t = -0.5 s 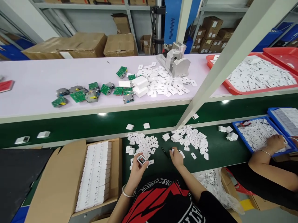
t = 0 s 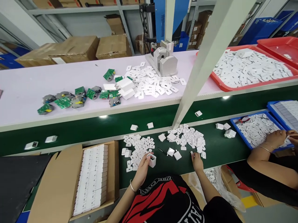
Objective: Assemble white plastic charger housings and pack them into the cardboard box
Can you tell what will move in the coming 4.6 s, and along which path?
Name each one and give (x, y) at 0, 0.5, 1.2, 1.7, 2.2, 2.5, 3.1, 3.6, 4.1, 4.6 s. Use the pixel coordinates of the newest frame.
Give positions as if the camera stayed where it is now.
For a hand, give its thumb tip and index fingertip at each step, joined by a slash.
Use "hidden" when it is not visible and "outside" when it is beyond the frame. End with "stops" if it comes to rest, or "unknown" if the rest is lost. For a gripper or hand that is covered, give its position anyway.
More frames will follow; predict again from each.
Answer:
white charger housing: (152, 160) (161, 157) (140, 159) (139, 154) (142, 160) (141, 157) (140, 162) (138, 166) stops
white plastic cover plate: (192, 153) (162, 156) hidden hidden hidden (141, 156) (141, 160) (138, 164) stops
white charger housing: (134, 128) (134, 128) (134, 128) (156, 118) (158, 135) (159, 136) stops
white charger housing: (150, 125) (150, 125) (168, 119) hidden hidden hidden hidden hidden hidden hidden
left hand: (149, 155)/(152, 153) (157, 153)/(161, 154) (136, 152)/(141, 157) (135, 147)/(140, 153) (138, 153)/(142, 156) (135, 152)/(142, 155) (133, 161)/(140, 158) (132, 162)/(140, 159) (132, 163)/(139, 157) (133, 165)/(139, 161)
right hand: (192, 153)/(192, 154) (164, 155)/(163, 154) (163, 120)/(165, 117) (159, 123)/(160, 120) (164, 137)/(160, 132) (155, 144)/(154, 134) (141, 163)/(141, 154) (141, 168)/(139, 161) (141, 167)/(138, 162) (141, 164)/(141, 155)

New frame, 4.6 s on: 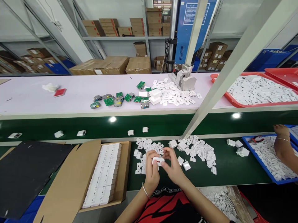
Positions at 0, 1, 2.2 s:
left hand: (154, 159)/(159, 157) (152, 161)/(160, 157) (148, 169)/(151, 157)
right hand: (161, 160)/(160, 153) (159, 162)/(158, 155) (155, 170)/(154, 159)

